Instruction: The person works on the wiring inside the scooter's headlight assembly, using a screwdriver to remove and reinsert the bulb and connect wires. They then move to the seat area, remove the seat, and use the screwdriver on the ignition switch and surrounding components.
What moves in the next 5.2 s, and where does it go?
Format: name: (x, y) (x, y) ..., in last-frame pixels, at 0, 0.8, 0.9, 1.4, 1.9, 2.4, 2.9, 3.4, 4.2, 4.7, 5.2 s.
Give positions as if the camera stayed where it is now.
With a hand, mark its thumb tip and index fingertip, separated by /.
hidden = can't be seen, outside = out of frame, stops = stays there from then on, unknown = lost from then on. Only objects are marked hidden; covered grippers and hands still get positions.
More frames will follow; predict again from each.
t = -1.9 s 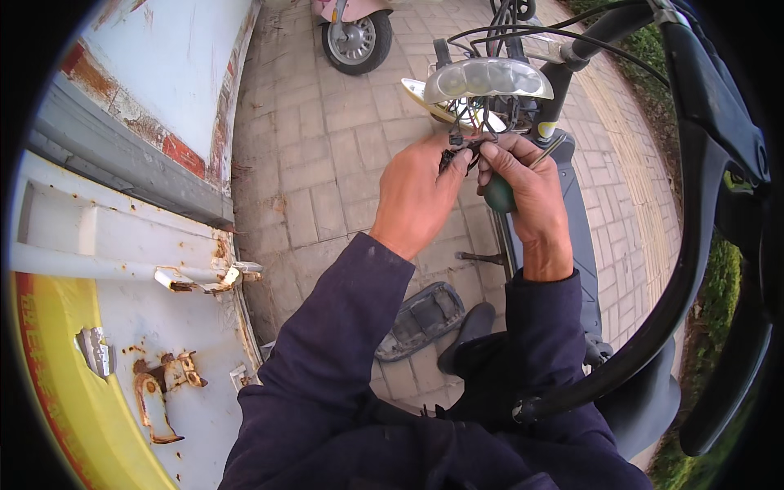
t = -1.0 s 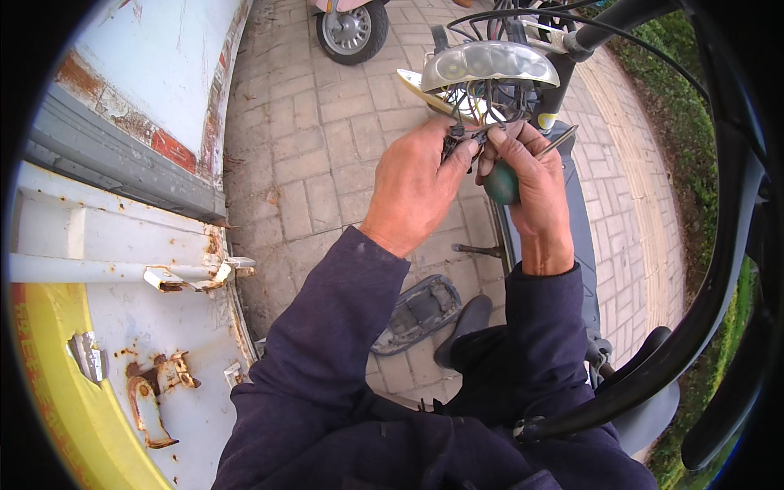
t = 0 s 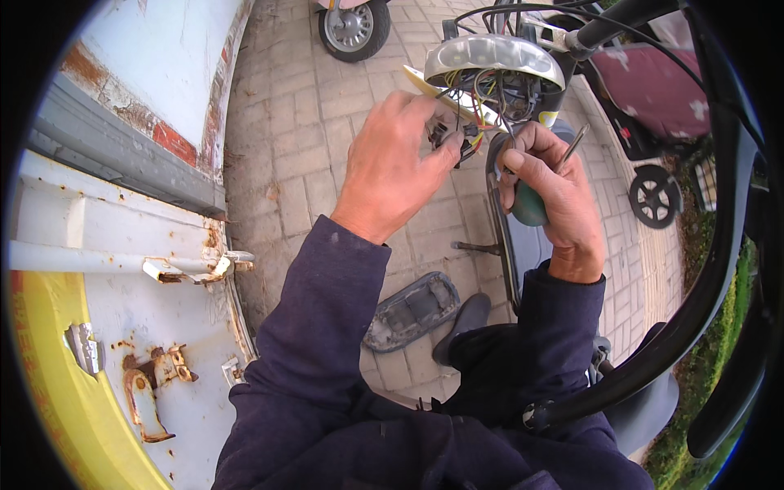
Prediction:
green-handled screwdriver: (533, 200) (531, 188) (523, 185) (516, 185) (514, 177) (512, 177) (543, 109) (540, 104) (541, 123) stops
scooter headlight assembly: (494, 66) (494, 66) (494, 66) (481, 68) (469, 68) (472, 68) (476, 25) (469, 22) (471, 34) (479, 37) (477, 39)
bundle of wires with black connectors: (461, 132) (475, 115) (476, 113) (477, 146) (473, 135) (480, 129) (495, 81) (481, 79) (485, 97) (468, 118) (461, 112)
left hand: (445, 143)/(438, 117) (482, 147)/(473, 137) (483, 149)/(475, 138) (477, 120)/(479, 101) (464, 95)/(472, 101) (480, 110)/(474, 108) (494, 102)/(485, 84) (477, 103)/(479, 75) (478, 82)/(481, 85) (453, 70)/(479, 74) (453, 76)/(472, 73)
right hand: (505, 154)/(515, 161) (498, 139)/(500, 130) (503, 128)/(498, 111) (490, 140)/(483, 141) (502, 121)/(492, 128) (507, 114)/(491, 111) (521, 31)/(502, 43) (493, 42)/(488, 56) (508, 57)/(496, 60) (504, 55)/(492, 58) (515, 62)/(497, 57)

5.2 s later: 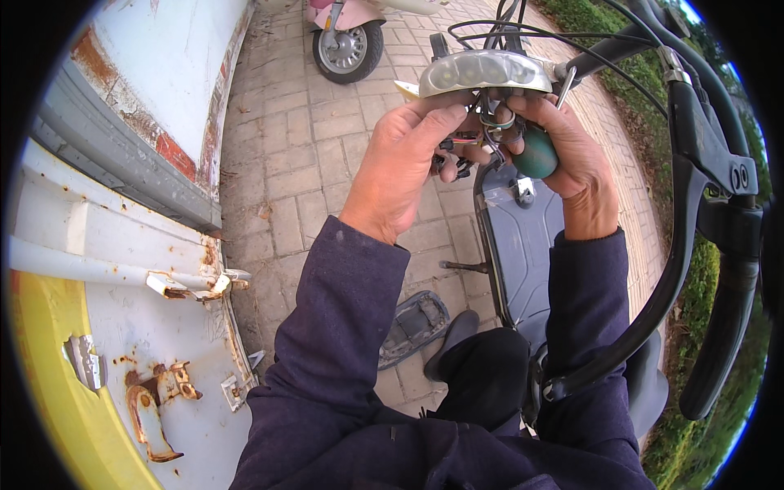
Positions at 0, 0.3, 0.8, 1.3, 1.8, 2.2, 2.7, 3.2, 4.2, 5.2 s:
green-handled screwdriver: (535, 149) (535, 152) (524, 155) (529, 152) (483, 160) (500, 162) (490, 156) (486, 142) (484, 134) (491, 128)
scooter headlight assembly: (485, 78) (487, 82) (479, 82) (478, 60) (457, 72) (471, 65) (464, 74) (457, 68) (451, 66) (459, 72)
bundle of wires with black connectors: (466, 142) (469, 147) (467, 145) (471, 142) (440, 139) (463, 122) (461, 130) (454, 122) (457, 110) (468, 106)
left hand: (461, 110)/(475, 106) (466, 105)/(477, 111) (465, 112)/(472, 110) (467, 109)/(475, 104) (435, 109)/(433, 94) (450, 103)/(453, 83) (473, 89)/(472, 92) (465, 78)/(465, 78) (453, 79)/(453, 81) (468, 98)/(471, 96)
right hand: (513, 97)/(497, 92) (512, 98)/(498, 97) (501, 99)/(489, 97) (498, 83)/(485, 86) (462, 86)/(458, 83) (488, 100)/(479, 93) (476, 103)/(475, 91) (488, 71)/(473, 77) (471, 74)/(459, 75) (481, 77)/(472, 68)

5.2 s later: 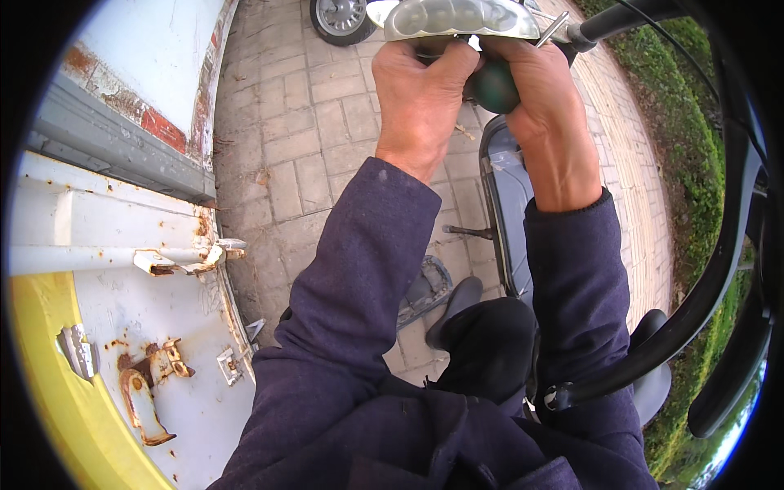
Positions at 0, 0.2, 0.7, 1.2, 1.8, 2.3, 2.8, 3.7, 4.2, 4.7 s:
green-handled screwdriver: (497, 85) (496, 82) (512, 137) (509, 143) (496, 148) (532, 125) (516, 117) (546, 120) (565, 122) (545, 136)
scooter headlight assembly: (461, 23) (458, 18) (469, 43) (479, 45) (477, 46) (493, 53) (456, 34) (416, 8) outside (430, 7)
bundle of wires with black connectors: (470, 59) (464, 49) (456, 97) (468, 89) (456, 82) (471, 94) (435, 97) (314, 40) hidden hidden
left hand: (470, 48)/(474, 47) (463, 45)/(460, 43) (444, 54)/(460, 57) (498, 99)/(492, 78) (483, 94)/(477, 86) (486, 110)/(481, 105) (447, 52)/(438, 52) (468, 33)/(413, 23) (421, 18)/outside (447, 40)/(406, 14)
right hand: (486, 30)/(476, 21) (491, 29)/(484, 24) (489, 65)/(481, 69) (502, 72)/(490, 77) (483, 82)/(473, 88) (527, 61)/(515, 61) (513, 73)/(518, 34) (475, 28)/(480, 10) (530, 69)/(538, 79) (514, 61)/(512, 84)

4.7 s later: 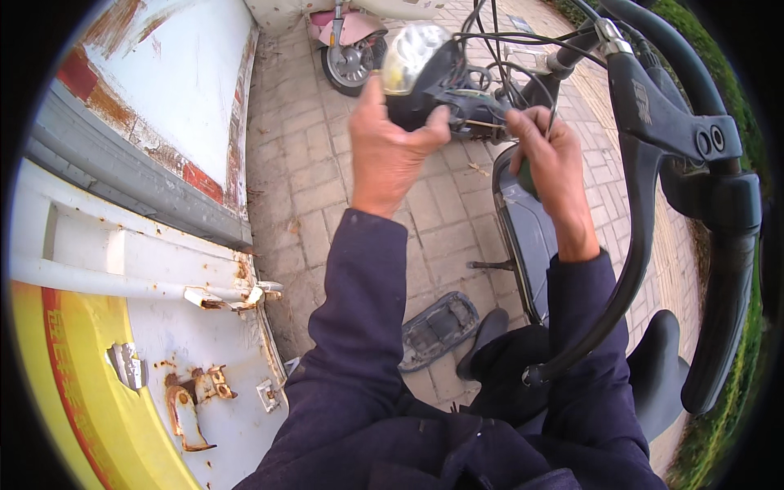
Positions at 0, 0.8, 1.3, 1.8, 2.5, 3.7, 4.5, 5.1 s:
green-handled screwdriver: (530, 171) (472, 117) (490, 164) (483, 80) (497, 136) (486, 126) (531, 125) (533, 153)
scooter headlight assembly: (420, 73) (414, 76) (419, 95) (405, 79) (428, 82) (421, 80) (459, 115) (429, 116)
left hand: (438, 102)/(402, 82) (442, 113)/(407, 81) (409, 86)/(379, 74) (422, 103)/(383, 83) (439, 104)/(405, 86) (437, 102)/(409, 92) (464, 126)/(451, 93) (438, 115)/(431, 94)
right hand: (495, 110)/(497, 130) (483, 127)/(477, 92) (453, 98)/(456, 112) (450, 83)/(461, 91) (453, 120)/(456, 116) (466, 122)/(473, 111) (496, 120)/(497, 129) (480, 114)/(478, 105)

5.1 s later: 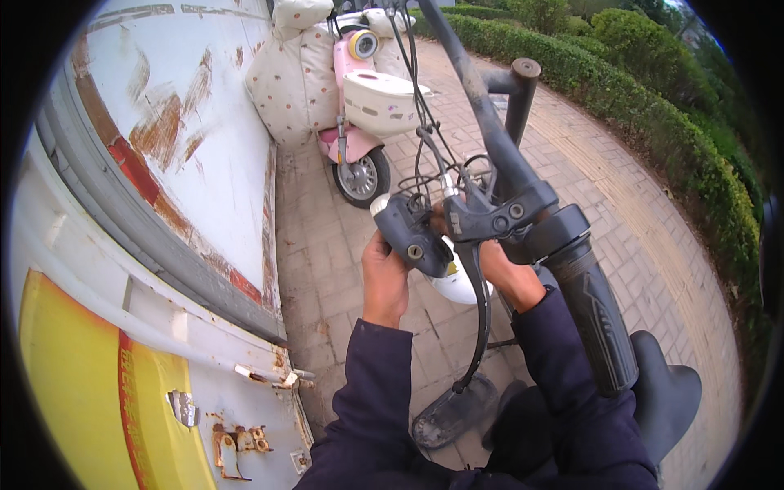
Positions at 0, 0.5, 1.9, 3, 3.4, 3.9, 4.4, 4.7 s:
green-handled screwdriver: (488, 243) (491, 262) (475, 241) hidden hidden hidden hidden hidden
scooter headlight assembly: (409, 233) (425, 218) (415, 218) (409, 214) (401, 211) (408, 216) (409, 218) (418, 215)
bundle of wires with black connectors: (381, 238) (374, 239) (367, 246) (362, 248) (390, 225) (398, 234) (400, 237) (406, 238)
left hand: (414, 232)/(408, 215) (424, 222)/(416, 211) (420, 230)/(402, 223) (412, 223)/(410, 214) (398, 220)/(402, 217) (395, 224)/(393, 217) (398, 230)/(397, 224) (418, 232)/(413, 227)
right hand: (446, 223)/(445, 215) (464, 220)/(466, 198) (441, 237)/(456, 230) (427, 239)/(450, 230) (419, 230)/(444, 219) (424, 233)/(447, 220) (431, 228)/(454, 223) (441, 216)/(465, 223)

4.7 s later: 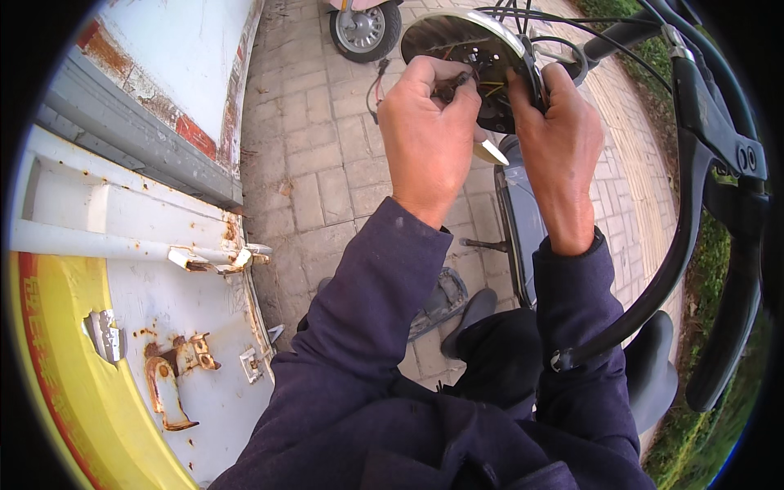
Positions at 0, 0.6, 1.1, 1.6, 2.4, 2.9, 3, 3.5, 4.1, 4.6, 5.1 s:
green-handled screwdriver: hidden hidden hidden (591, 193) (545, 188) (546, 186) (547, 186) (547, 187) (570, 141) (573, 135) (559, 143)
scooter headlight assembly: (475, 64) (486, 68) (486, 73) (509, 84) (528, 86) (524, 87) (529, 89) (528, 81) (519, 80) (515, 79) (512, 79)
bundle of wires with black connectors: (453, 86) (457, 82) (425, 112) (449, 118) (529, 121) (525, 111) (528, 112) (533, 115) (521, 107) (513, 114) (513, 126)
left hand: (476, 82)/(466, 75) (472, 77)/(465, 71) (491, 119)/(491, 93) (520, 137)/(526, 103) (529, 106)/(522, 109) (519, 112)/(523, 113) (523, 114)/(525, 112) (521, 105)/(522, 87) (517, 106)/(515, 101) (510, 97)/(505, 92) (513, 102)/(509, 94)
right hand: (509, 76)/(536, 98) (514, 72)/(541, 91) (522, 83)/(540, 75) (545, 132)/(569, 118) (536, 121)/(535, 122) (534, 123)/(533, 121) (539, 119)/(536, 120) (539, 117)/(533, 113) (533, 117)/(534, 103) (534, 123)/(528, 107) (527, 130)/(524, 104)

